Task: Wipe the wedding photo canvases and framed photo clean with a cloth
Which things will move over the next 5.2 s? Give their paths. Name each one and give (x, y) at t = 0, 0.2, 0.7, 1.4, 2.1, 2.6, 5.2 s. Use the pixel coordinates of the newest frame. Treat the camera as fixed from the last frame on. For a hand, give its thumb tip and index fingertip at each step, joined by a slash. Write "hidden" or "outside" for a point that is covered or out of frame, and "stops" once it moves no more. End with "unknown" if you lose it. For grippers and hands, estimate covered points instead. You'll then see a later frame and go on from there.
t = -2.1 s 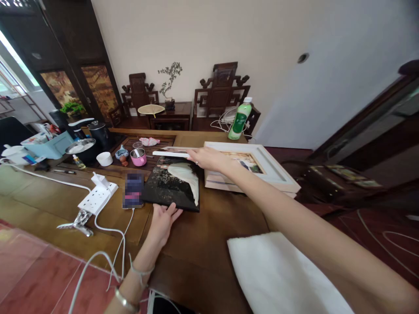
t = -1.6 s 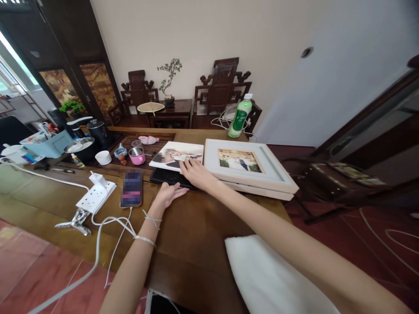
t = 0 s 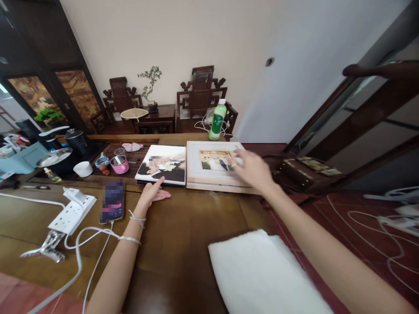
framed wedding photo with golden backdrop: (217, 160) (217, 160) (224, 158) (208, 181) (161, 235) (144, 254) (200, 258)
white cleaning cloth: (261, 276) (261, 276) (261, 276) (261, 276) (258, 286) (264, 290) (329, 280)
left hand: (165, 178)/(163, 187) (173, 178)/(170, 191) (195, 165)/(192, 165) (154, 188)/(154, 181) unknown
right hand: (227, 163)/(230, 157) (245, 167)/(255, 170) (249, 170)/(252, 165) (285, 194)/(273, 194) (301, 266)/(309, 284) (310, 275)/(313, 269) (333, 286)/outside

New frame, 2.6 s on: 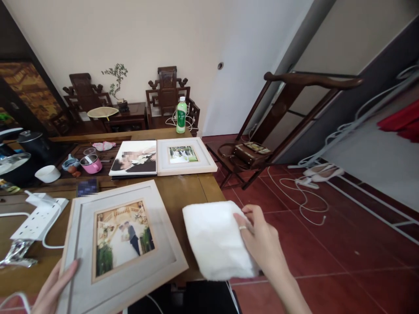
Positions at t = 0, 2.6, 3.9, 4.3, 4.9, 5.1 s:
framed wedding photo with golden backdrop: (123, 237) (165, 222) stops
white cleaning cloth: (218, 239) (248, 216) (192, 182) (200, 218) (197, 185) (199, 195)
left hand: (78, 258)/(81, 254) (164, 214)/(155, 211) (132, 228)/(130, 209) (131, 229)/(142, 210) (134, 229)/(144, 208) (135, 223)/(143, 205)
right hand: (238, 216)/(241, 213) (242, 215)/(258, 231) (190, 201)/(178, 198) (191, 248)/(181, 248) (196, 207)/(182, 199) (193, 217)/(180, 210)

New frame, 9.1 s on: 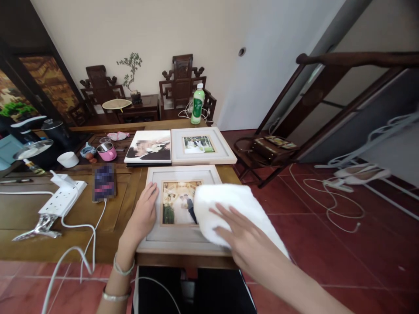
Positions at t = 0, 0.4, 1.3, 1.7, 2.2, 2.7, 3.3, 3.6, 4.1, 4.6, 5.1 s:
white cleaning cloth: (234, 216) (214, 167) (215, 182) (214, 192) (214, 206) (210, 185) (201, 189) (188, 177) (217, 216) (212, 173) (215, 221)
right hand: (240, 242)/(213, 232) (213, 183)/(198, 179) (217, 202)/(195, 194) (211, 216)/(193, 211) (217, 233)/(190, 225) (208, 208)/(188, 202) (200, 211)/(177, 202) (183, 199)/(169, 194) (223, 243)/(196, 241) (209, 193)/(193, 188) (223, 248)/(193, 247)

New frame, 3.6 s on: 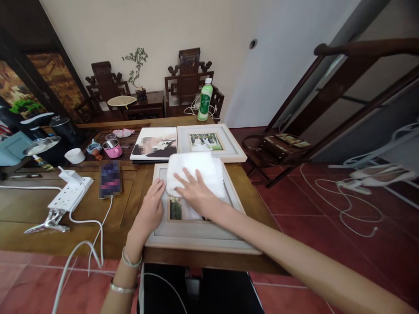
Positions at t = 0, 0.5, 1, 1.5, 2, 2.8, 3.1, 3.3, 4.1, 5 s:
white cleaning cloth: (196, 174) (226, 215) (221, 171) (225, 221) (243, 224) (228, 168) (252, 215) (250, 246) (194, 164) (270, 259)
right hand: (189, 197)/(175, 191) (233, 244)/(203, 241) (218, 192)/(200, 186) (234, 250)/(201, 247) (223, 247)/(214, 250) (230, 187)/(214, 182) (254, 243)/(231, 238) (291, 275)/(250, 272) (195, 179)/(182, 180) (288, 295)/(245, 287)

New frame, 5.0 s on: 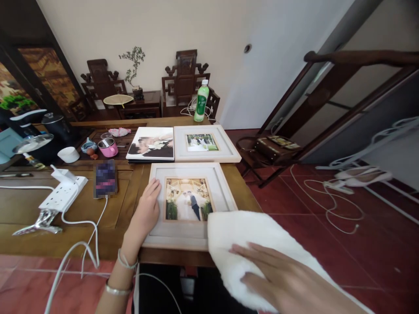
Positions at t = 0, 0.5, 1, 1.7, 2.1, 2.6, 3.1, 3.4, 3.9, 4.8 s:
white cleaning cloth: (263, 256) (223, 162) (243, 232) (211, 171) (231, 230) (209, 172) (222, 228) (204, 183) (201, 203) (185, 178)
left hand: (154, 199)/(164, 183) (154, 199)/(165, 185) (154, 198)/(165, 183) (155, 198)/(165, 185) (155, 198)/(166, 185) (155, 198)/(166, 186) (155, 198)/(166, 186) (155, 198)/(166, 186) (156, 198)/(165, 185) (162, 195)/(162, 177)
right hand: (280, 290)/(239, 284) (225, 179)/(209, 172) (243, 260)/(213, 254) (205, 190)/(192, 186) (234, 262)/(203, 254) (201, 190)/(189, 186) (228, 260)/(195, 258) (202, 204)/(182, 198) (195, 231)/(180, 227) (167, 199)/(161, 193)

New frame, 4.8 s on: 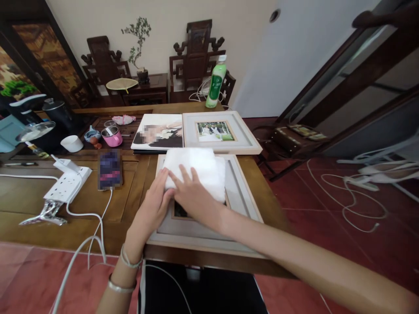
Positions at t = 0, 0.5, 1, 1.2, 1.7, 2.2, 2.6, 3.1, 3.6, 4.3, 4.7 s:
white cleaning cloth: (195, 172) (203, 212) (277, 219) (236, 227) (275, 238) (237, 151) (186, 154) (248, 156) (280, 213) (248, 166) (292, 251)
left hand: (170, 190)/(169, 170) (167, 188)/(173, 177) (165, 191)/(174, 179) (166, 190)/(174, 179) (163, 191)/(174, 180) stops
right hand: (175, 194)/(168, 187) (181, 247)/(178, 241) (243, 249)/(251, 256) (199, 258)/(208, 261) (247, 264)/(253, 278) (245, 179)/(224, 173) (178, 172)/(171, 172) (249, 172)/(229, 176) (291, 243)/(259, 248) (241, 184)/(225, 180) (285, 287)/(249, 271)

